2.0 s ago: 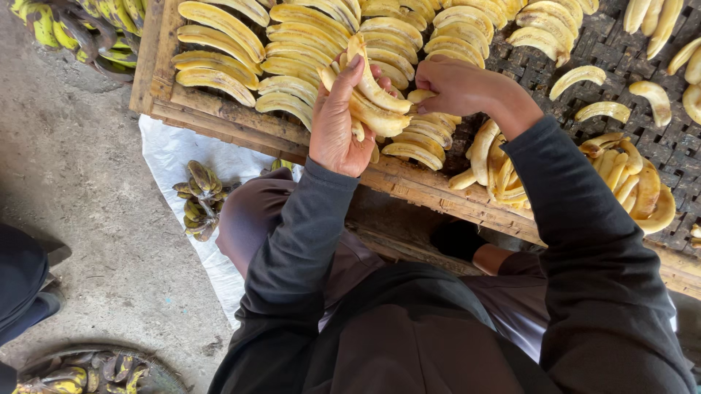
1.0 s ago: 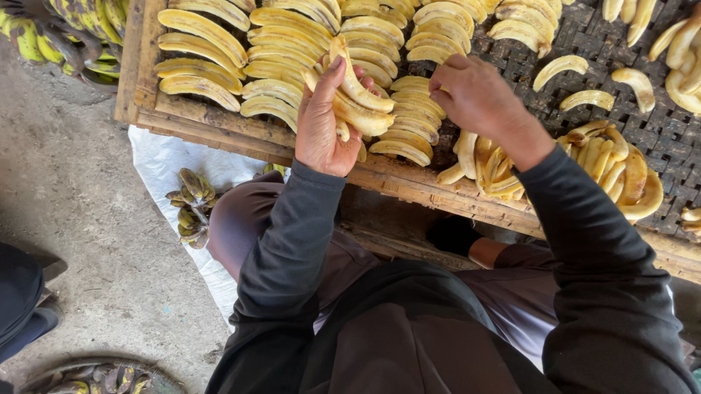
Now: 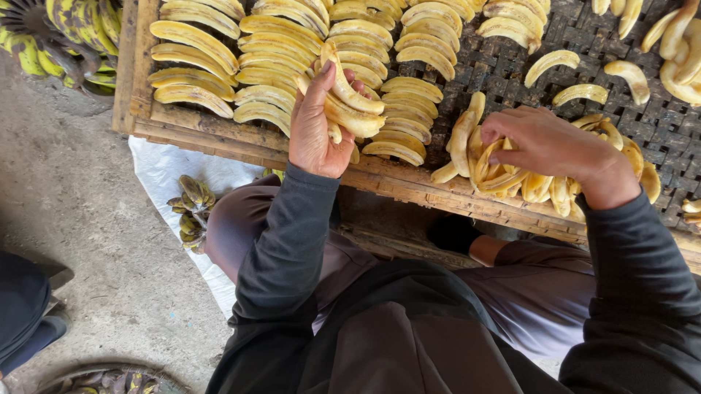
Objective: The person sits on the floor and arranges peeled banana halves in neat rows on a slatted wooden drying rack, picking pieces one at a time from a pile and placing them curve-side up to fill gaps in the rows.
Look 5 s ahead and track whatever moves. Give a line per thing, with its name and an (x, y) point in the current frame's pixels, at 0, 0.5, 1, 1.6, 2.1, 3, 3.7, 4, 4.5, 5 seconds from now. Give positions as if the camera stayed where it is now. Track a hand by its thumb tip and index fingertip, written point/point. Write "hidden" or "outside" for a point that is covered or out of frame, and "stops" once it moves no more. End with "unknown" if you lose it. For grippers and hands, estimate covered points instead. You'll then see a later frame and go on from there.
bunch of peeled banana halves: (345, 102) (344, 102) (344, 100) (351, 99) (380, 100) (354, 87) (385, 92) (394, 79) (419, 75) (416, 75)
peeled banana half: hidden (492, 144) (418, 63) (437, 39) stops
pale split peeled banana: (600, 4) (600, 4) (600, 4) (600, 4) (600, 4) (600, 4) (600, 4) (600, 4) outside outside
left hand: (324, 70)/(332, 59) (324, 70)/(331, 58) (322, 68)/(331, 55) (329, 66)/(336, 55) (363, 64)/(370, 55) (346, 47)/(359, 45) (378, 49)/(386, 52) (394, 32)/(399, 38) (415, 26)/(427, 36) (407, 31)/(417, 33)
right hand: (487, 157)/(483, 145) (488, 154)/(490, 143) (426, 68)/(427, 57) (431, 53)/(435, 54) (505, 165)/(502, 142) (638, 151)/(645, 147) (623, 166)/(636, 148) (622, 27)/(626, 10) outside outside

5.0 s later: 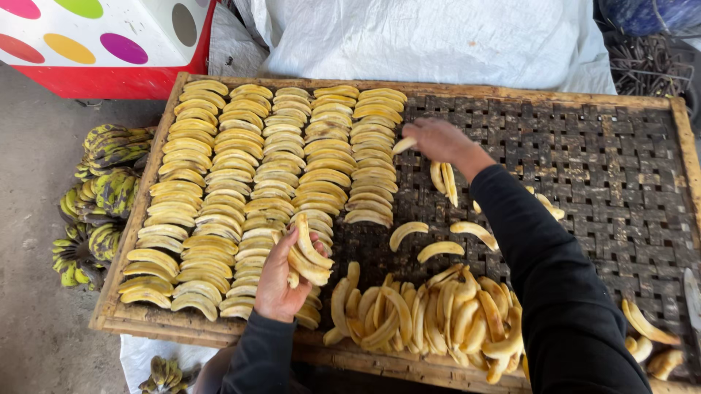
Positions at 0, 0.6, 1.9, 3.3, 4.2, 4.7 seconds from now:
bunch of peeled banana halves: (308, 255) (303, 265) (310, 262) (319, 262) (323, 263) (324, 265)
pale split peeled banana: (406, 143) (420, 95) (428, 101) (419, 102) stops
browned split peeled banana: (437, 176) (437, 176) (437, 176) (438, 166) (441, 131) (444, 135)
left hand: (292, 230)/(305, 228) (286, 240)/(299, 236) (294, 239)/(305, 232) (306, 238)/(317, 234) stops
right hand: (416, 146)/(411, 141) (430, 92)/(421, 78) (455, 94)/(450, 86) (439, 186)/(436, 159) (439, 147)/(441, 127) (438, 121)/(442, 113)

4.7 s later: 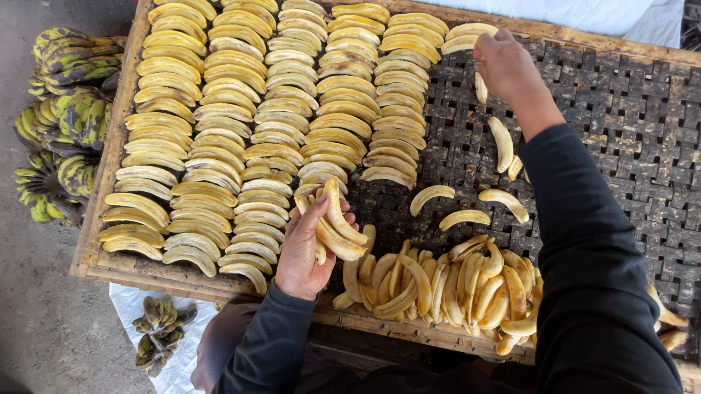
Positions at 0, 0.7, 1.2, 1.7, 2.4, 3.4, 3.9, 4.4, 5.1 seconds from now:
bunch of peeled banana halves: (336, 227) (336, 226) (337, 226) (342, 226) (342, 227) (343, 227) (347, 228) stops
browned split peeled banana: (481, 81) (464, 53) (450, 56) (464, 55) stops
long split peeled banana: (502, 143) (502, 143) (502, 143) (502, 143) (504, 142) (464, 64) (455, 79) (442, 76) (454, 78)
left hand: (321, 199)/(329, 191) (321, 199)/(331, 192) (321, 199)/(330, 193) (328, 200)/(335, 190) (327, 201)/(337, 193) (328, 202)/(337, 193) (332, 204)/(340, 193) stops
right hand: (473, 62)/(480, 52) (470, 56)/(480, 38) (455, 49)/(449, 36) (475, 59)/(478, 57) (487, 147)/(513, 127) (458, 72)/(467, 58) (455, 87)/(469, 67) (450, 65)/(453, 62) (460, 87)/(466, 81)

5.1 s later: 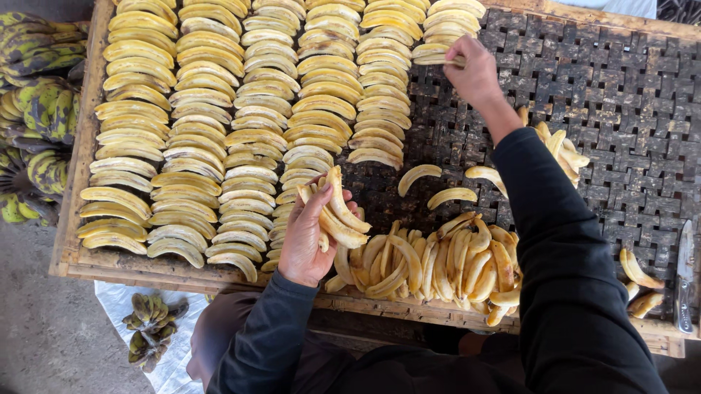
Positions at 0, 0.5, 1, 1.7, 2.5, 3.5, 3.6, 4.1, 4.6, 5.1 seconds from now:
curved peeled banana half: (417, 173) (417, 173) (417, 173) (409, 186) (420, 72) (420, 78) (420, 77) (428, 76) stops
brown-spotted peeled banana piece: (486, 175) (486, 175) (486, 175) (486, 175) (486, 175) (486, 175) (486, 175) (486, 175) (449, 108) (424, 91)
right hand: (443, 65)/(450, 59) (476, 53)/(478, 46) (446, 60)/(450, 55) (407, 188)/(405, 179) (412, 72)/(414, 64) (415, 68)/(419, 67) (420, 60)/(425, 64) (481, 188)/(483, 163) (437, 107)/(442, 100) (425, 103)/(431, 81)

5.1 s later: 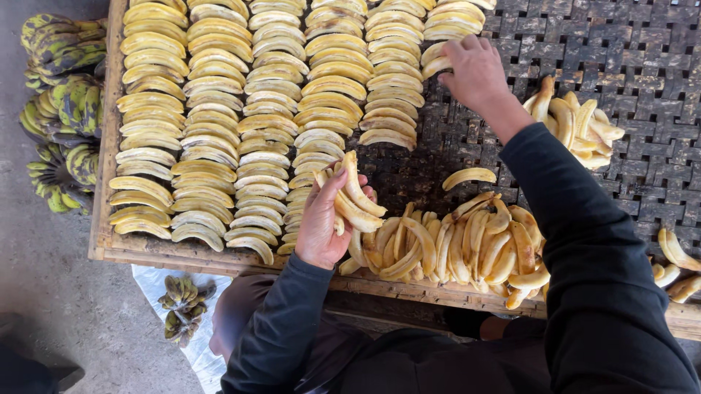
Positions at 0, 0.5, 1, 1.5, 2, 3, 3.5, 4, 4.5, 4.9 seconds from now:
yellow peeled banana half: (469, 175) (469, 175) (469, 175) (469, 175) (469, 175) (469, 175) (469, 175) (464, 175) (453, 108) (443, 86)
right hand: (443, 79)/(448, 55) (438, 64)/(439, 47) (468, 58)/(472, 59) (455, 76)/(456, 69) (463, 91)/(466, 77) (454, 73)/(458, 67) (449, 88)/(443, 89) (473, 184)/(467, 164) (457, 112)/(463, 109) (451, 84)/(456, 80)

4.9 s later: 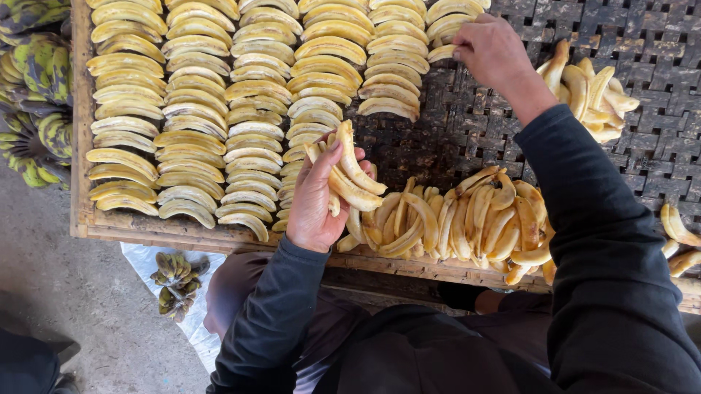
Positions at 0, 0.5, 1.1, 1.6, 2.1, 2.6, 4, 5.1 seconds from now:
bunch of peeled banana halves: (350, 175) (345, 168) (330, 161) (331, 162) (337, 163) stops
peeled banana half: hidden (423, 212) (418, 199) (478, 81) (452, 65) (447, 63) (453, 78) (453, 78)
left hand: (333, 148)/(341, 137) (326, 140)/(336, 131) (307, 131)/(324, 123) (305, 137)/(321, 124) (313, 137)/(326, 127) (313, 139)/(327, 130) (316, 137)/(330, 125) (313, 138)/(325, 127)
right hand: (455, 49)/(460, 46) (436, 113)/(436, 106) (414, 204)/(419, 183) (498, 77)/(508, 73) (469, 72)/(479, 62) (453, 69)/(456, 51) (427, 174)/(421, 159) (413, 222)/(395, 212)

